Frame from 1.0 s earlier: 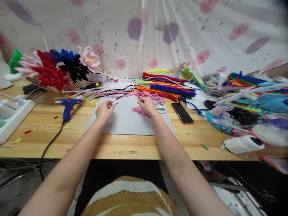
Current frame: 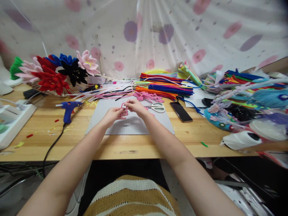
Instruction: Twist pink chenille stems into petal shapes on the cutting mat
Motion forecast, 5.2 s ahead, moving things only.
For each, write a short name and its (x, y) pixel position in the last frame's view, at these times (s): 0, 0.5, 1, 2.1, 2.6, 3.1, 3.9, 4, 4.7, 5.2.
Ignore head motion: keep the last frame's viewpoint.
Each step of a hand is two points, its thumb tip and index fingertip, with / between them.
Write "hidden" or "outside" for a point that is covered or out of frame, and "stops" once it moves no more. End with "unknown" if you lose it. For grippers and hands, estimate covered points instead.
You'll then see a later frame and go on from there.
left hand: (126, 109)/(127, 110) (129, 113)/(128, 114) (128, 117)/(129, 114) (125, 120)/(127, 115) (126, 119)/(128, 113) (127, 117)/(124, 109) (120, 111)/(118, 107) (119, 106)/(117, 103) (117, 104)/(117, 100) (119, 115)/(117, 109)
right hand: (123, 103)/(126, 106) (121, 106)/(124, 108) (124, 106)/(121, 107) (122, 108)/(120, 109) (122, 107)/(123, 109) (127, 101)/(127, 104) (149, 106)/(148, 108) (149, 107)/(148, 108) (144, 109)/(146, 104) (143, 110)/(141, 107)

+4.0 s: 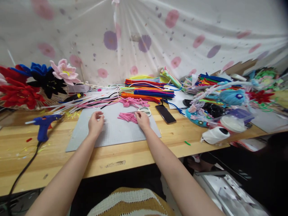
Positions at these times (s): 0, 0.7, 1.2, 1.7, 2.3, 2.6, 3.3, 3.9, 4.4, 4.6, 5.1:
small bunch of pink chenille stems: hidden hidden hidden hidden hidden (126, 114) (113, 118) (111, 116) (115, 115) (113, 116) (110, 116)
left hand: (104, 116)/(103, 113) (103, 113)/(103, 109) (105, 125)/(103, 118) (109, 121)/(106, 115) (101, 118)/(97, 114) (105, 120)/(105, 116) (115, 113)/(114, 115) (113, 117)/(112, 115) (115, 116)/(114, 116) (113, 117)/(113, 117) (109, 113)/(109, 116)
right hand: (135, 113)/(135, 114) (131, 116)/(132, 111) (130, 117)/(128, 114) (127, 119)/(126, 114) (131, 115)/(129, 114) (133, 116)/(129, 112) (114, 117)/(114, 115) (117, 116)/(118, 114) (115, 121)/(116, 122) (117, 120)/(115, 120) (117, 116)/(117, 115)

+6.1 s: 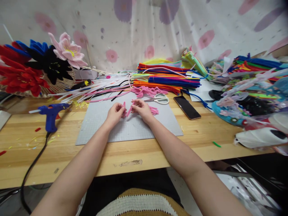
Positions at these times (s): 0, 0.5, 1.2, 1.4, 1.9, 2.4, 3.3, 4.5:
small bunch of pink chenille stems: (124, 109) (128, 110) (125, 111) (123, 105) (126, 105) (128, 108) (129, 113) (128, 111)
left hand: (126, 107)/(124, 108) (128, 110)/(126, 111) (127, 109)/(127, 111) (125, 106)/(124, 105) (125, 107)/(125, 106) (129, 108)/(129, 108) stops
right hand: (131, 106)/(132, 103) (134, 103)/(135, 99) (128, 110)/(119, 107) (128, 107)/(124, 100) (137, 99)/(138, 103) (133, 99)/(130, 100) (133, 98)/(131, 104) (130, 105)/(130, 105)

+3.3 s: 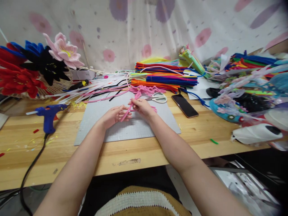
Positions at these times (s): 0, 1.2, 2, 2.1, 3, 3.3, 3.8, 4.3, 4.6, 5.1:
right hand: (131, 98)/(129, 103) (128, 104)/(128, 104) (129, 104)/(133, 105) (129, 104)/(133, 105) (129, 102)/(127, 103) (127, 107)/(127, 107) (127, 104)/(128, 106) (128, 104)/(128, 104) (126, 106)/(127, 105) (125, 105)/(126, 106)

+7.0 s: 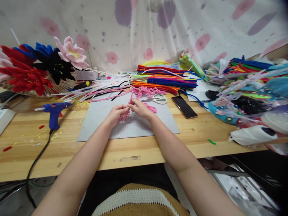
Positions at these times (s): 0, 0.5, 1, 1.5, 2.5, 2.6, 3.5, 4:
left hand: (131, 109)/(129, 109) (126, 108)/(126, 110) (126, 110)/(125, 109) (128, 108)/(126, 109) (126, 105)/(125, 107) (128, 108)/(126, 107) (125, 105)/(122, 105) (125, 107)/(123, 105)
right hand: (128, 105)/(131, 107) (126, 105)/(128, 104) (127, 105)/(127, 106) (126, 104)/(129, 106) (130, 99)/(132, 103) (129, 100)/(131, 103) (122, 103)/(126, 106) (121, 102)/(124, 106)

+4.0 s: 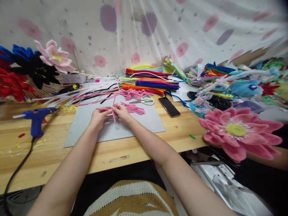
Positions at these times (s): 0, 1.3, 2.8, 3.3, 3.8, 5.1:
left hand: (114, 110)/(112, 108) (111, 109)/(110, 111) (115, 112)/(117, 112) (115, 111)/(117, 111) stops
right hand: (109, 106)/(114, 109) (113, 106)/(115, 111) (114, 107)/(115, 109) (116, 103)/(119, 108) unknown

